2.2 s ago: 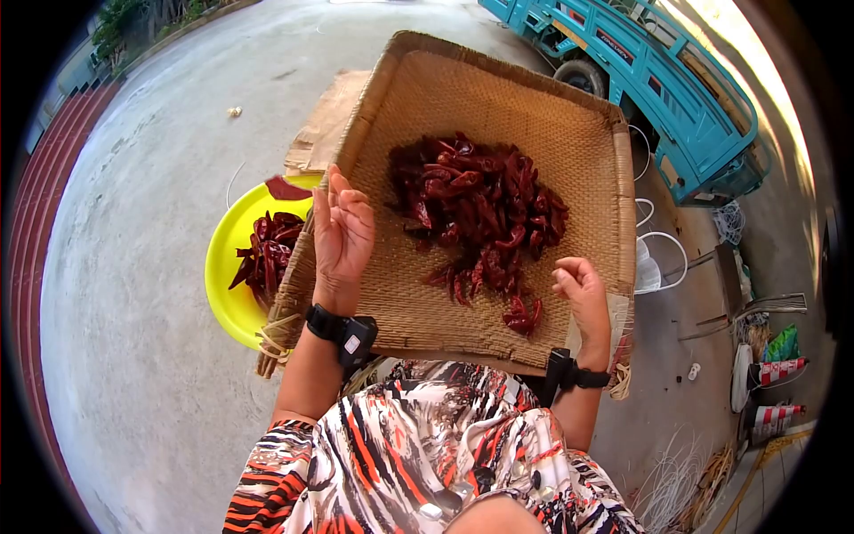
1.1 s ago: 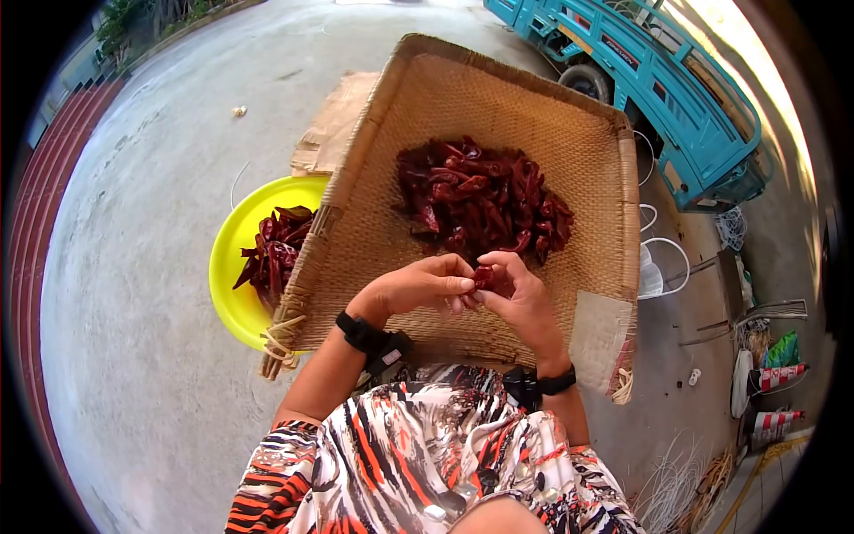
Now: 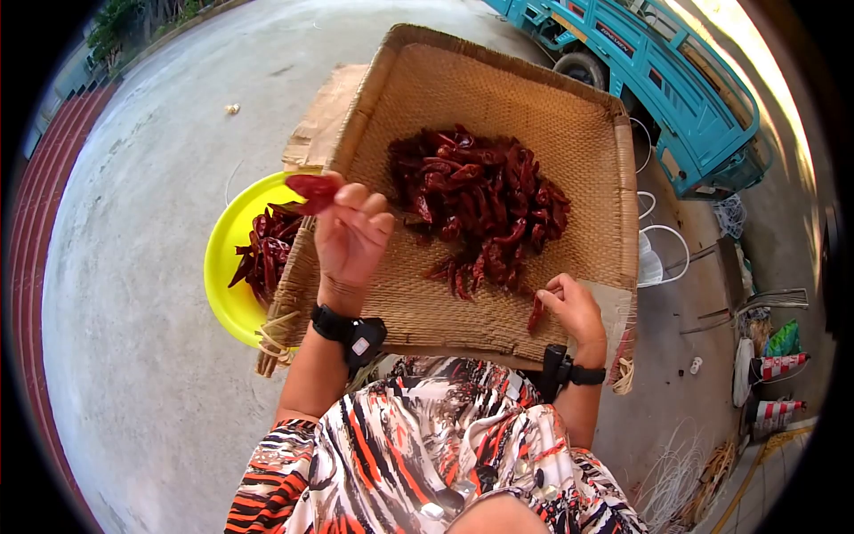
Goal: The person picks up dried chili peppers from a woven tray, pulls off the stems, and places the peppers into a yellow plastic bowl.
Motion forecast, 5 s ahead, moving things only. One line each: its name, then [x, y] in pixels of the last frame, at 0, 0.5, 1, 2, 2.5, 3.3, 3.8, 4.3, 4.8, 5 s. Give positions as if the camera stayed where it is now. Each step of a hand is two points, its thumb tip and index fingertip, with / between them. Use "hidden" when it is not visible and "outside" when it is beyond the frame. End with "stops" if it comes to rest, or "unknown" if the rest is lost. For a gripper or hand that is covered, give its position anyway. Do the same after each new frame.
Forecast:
dried red chili pepper: [536, 312] [534, 300] [474, 275] hidden hidden hidden hidden hidden hidden hidden
dried red chili pepper: hidden hidden hidden hidden [430, 227] [429, 223] [328, 189] hidden hidden hidden
left hand: [323, 198]/[331, 175] [432, 227]/[455, 228] [466, 286]/[475, 287] [312, 193]/[347, 165] [395, 211]/[400, 210] [400, 206]/[408, 212] [323, 190]/[345, 178] [382, 200]/[405, 198] [408, 208]/[418, 200] [415, 212]/[425, 215]
right hand: [541, 296]/[551, 290] [526, 293]/[535, 282] [484, 262]/[491, 270] [424, 242]/[421, 218] [428, 235]/[426, 214] [455, 234]/[453, 232] [504, 221]/[498, 218] [446, 227]/[440, 208] [438, 235]/[435, 221] [440, 235]/[439, 224]

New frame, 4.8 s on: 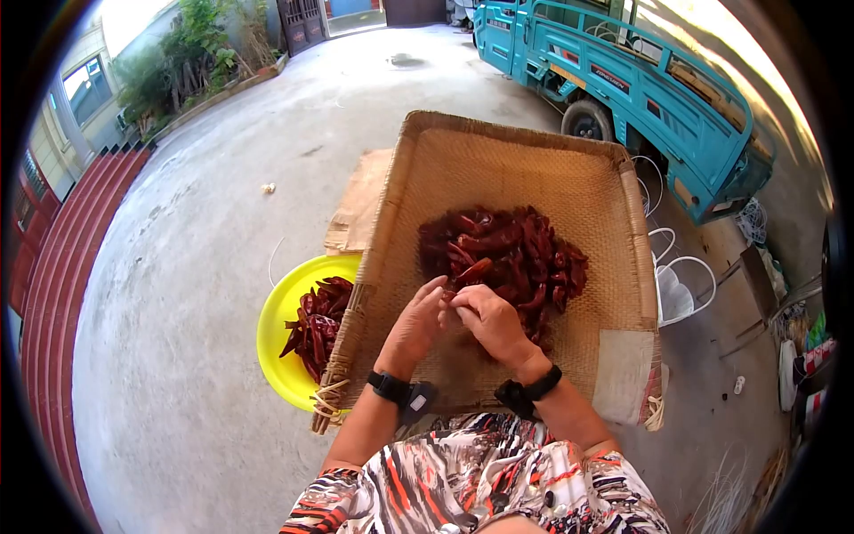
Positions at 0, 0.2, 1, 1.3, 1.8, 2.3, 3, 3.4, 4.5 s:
dried red chili pepper: [451, 296] [458, 307] [344, 288] hidden hidden hidden hidden hidden hidden
dried red chili pepper: hidden hidden hidden [514, 287] [516, 286] [479, 303] hidden hidden hidden
dried red chili pepper: hidden hidden hidden hidden hidden hidden [483, 281] [465, 309] hidden
left hand: [435, 287]/[443, 280] [441, 291]/[450, 292] [353, 275]/[369, 254] [363, 276]/[386, 259] [445, 297]/[457, 289] [460, 307]/[463, 308] [433, 289]/[443, 283] [446, 295]/[455, 301] [425, 286]/[441, 276]
right hand: [461, 309]/[458, 297] [463, 309]/[461, 300] [509, 294]/[513, 279] [509, 293]/[516, 276] [505, 291]/[508, 287] [484, 299]/[481, 294] [487, 291]/[488, 271] [468, 322]/[467, 308] [483, 282]/[481, 267]

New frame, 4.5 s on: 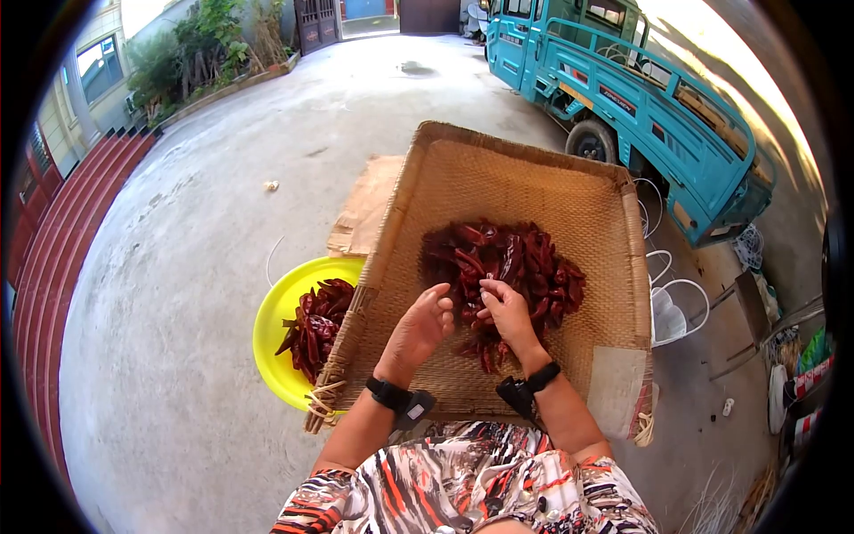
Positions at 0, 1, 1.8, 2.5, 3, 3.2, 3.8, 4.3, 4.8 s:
dried red chili pepper: hidden [460, 304] [383, 268] hidden hidden hidden hidden hidden hidden
wide dried red chili pepper: hidden hidden hidden [465, 300] [464, 314] [447, 287] hidden hidden hidden
left hand: [428, 294]/[444, 285] [434, 291]/[451, 290] [385, 281]/[399, 267] [438, 295]/[448, 290] [447, 304]/[451, 302] [422, 295]/[422, 286] [396, 284]/[416, 266] [435, 301]/[448, 287] [469, 325]/[479, 315]
right hand: [484, 293]/[482, 278] [479, 318]/[477, 331] [503, 292]/[508, 280] [479, 328]/[479, 317] [488, 325]/[488, 313] [542, 302]/[547, 290] [572, 301]/[579, 289] [558, 307]/[561, 299] [518, 315]/[521, 308]

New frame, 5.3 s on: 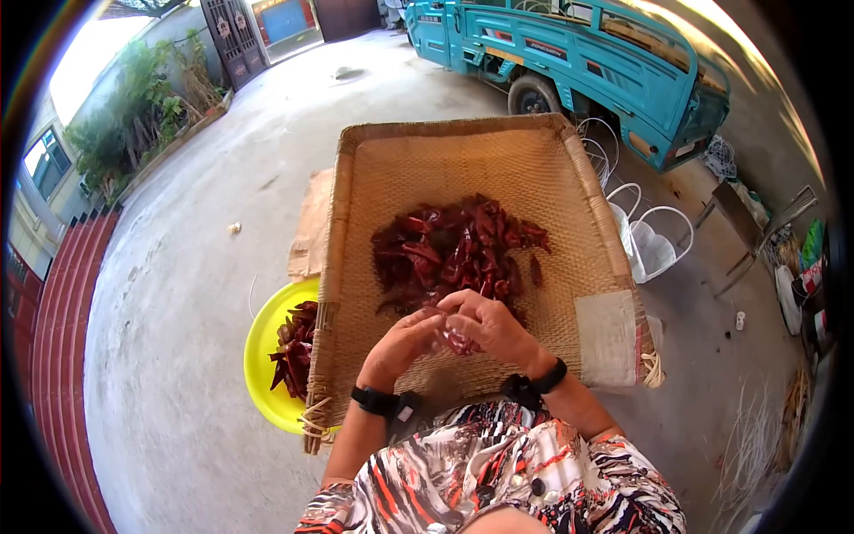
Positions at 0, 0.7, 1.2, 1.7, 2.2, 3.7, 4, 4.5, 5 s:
small dried red chili pepper: [535, 271] [536, 274] [446, 324] [349, 281] hidden hidden hidden hidden hidden
dried red chili pepper: hidden hidden hidden hidden [521, 274] [316, 284] [306, 299] hidden hidden
dried red chili pepper: hidden hidden hidden hidden hidden hidden [507, 294] [508, 300] [478, 304]
left hand: [434, 312]/[444, 313] [374, 291]/[386, 280] [431, 313]/[439, 312] [343, 294]/[358, 285] [385, 295]/[395, 286] [310, 302]/[324, 280] [321, 299]/[316, 287] [274, 322]/[284, 305] [420, 304]/[421, 293]
right hand: [454, 318]/[448, 304] [537, 280]/[542, 270] [456, 333]/[452, 318] [511, 281]/[517, 264] [522, 279]/[522, 262] [517, 282]/[523, 261] [501, 298]/[505, 282] [505, 288]/[511, 290] [485, 294]/[480, 290]

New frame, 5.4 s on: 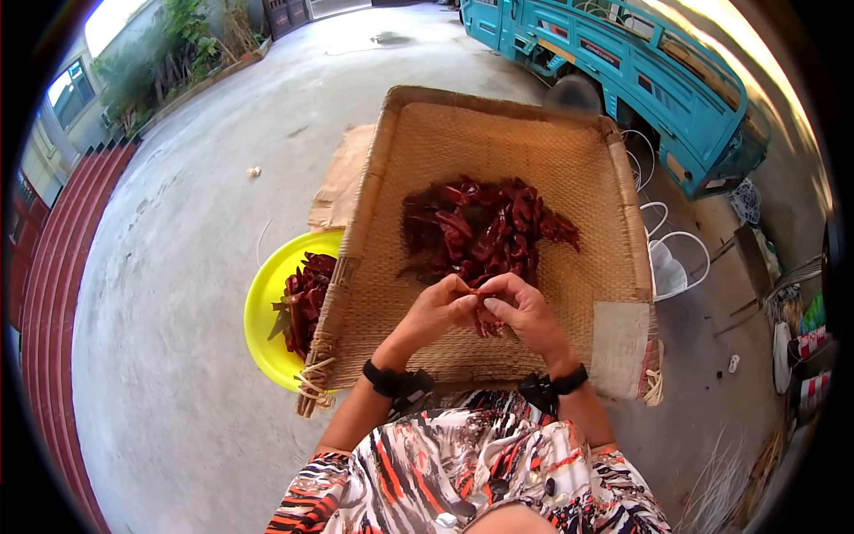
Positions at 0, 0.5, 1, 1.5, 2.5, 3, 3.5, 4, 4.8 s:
dried red chili pepper: hidden hidden [539, 264] [476, 294] [300, 262] hidden hidden hidden hidden
dried red chili pepper: hidden hidden hidden hidden hidden [534, 296] [536, 294] [485, 294] [470, 291]
left hand: [474, 296]/[473, 297] [319, 263]/[337, 249] [413, 260]/[417, 255] [461, 282]/[467, 276] [323, 261]/[335, 249] [397, 261]/[401, 253] [414, 267]/[419, 261] [476, 299]/[482, 276] [460, 287]/[469, 276]
right hand: [490, 300]/[484, 293] [536, 276]/[542, 266] [546, 272]/[546, 261] [497, 301]/[487, 287] [562, 279]/[560, 272] [529, 305]/[533, 284] [529, 300]/[536, 285] [495, 306]/[496, 295] [525, 281]/[520, 277]

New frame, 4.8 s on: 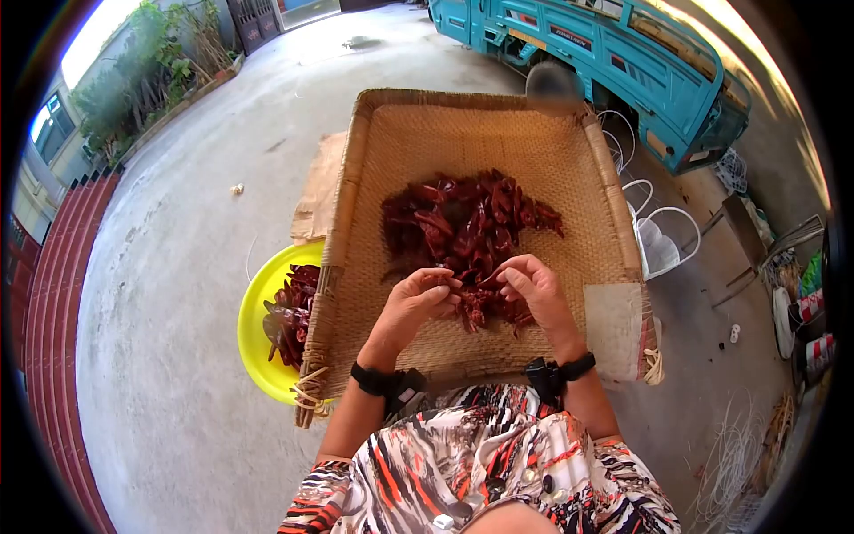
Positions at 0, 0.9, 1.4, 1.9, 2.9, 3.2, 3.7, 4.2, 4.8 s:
dried red chili pepper: [454, 288] [332, 258] hidden hidden hidden hidden hidden hidden hidden
dried red chili pepper: hidden hidden [522, 298] [521, 298] [477, 289] [476, 290] [472, 287] [472, 291] [473, 284]
left hand: [442, 285]/[451, 273] [332, 263]/[319, 244] [339, 266]/[309, 245] [465, 299]/[468, 291] [460, 294]/[460, 293] [464, 301]/[457, 297] [465, 302]/[464, 290] [449, 286]/[453, 284] [463, 299]/[468, 294]
right hand: [508, 272]/[502, 269] [540, 290]/[545, 277] [534, 319]/[522, 292] [521, 306]/[520, 294] [490, 290]/[486, 284] [485, 290]/[483, 284] [481, 288]/[477, 285] [484, 288]/[481, 285] [474, 290]/[476, 286]

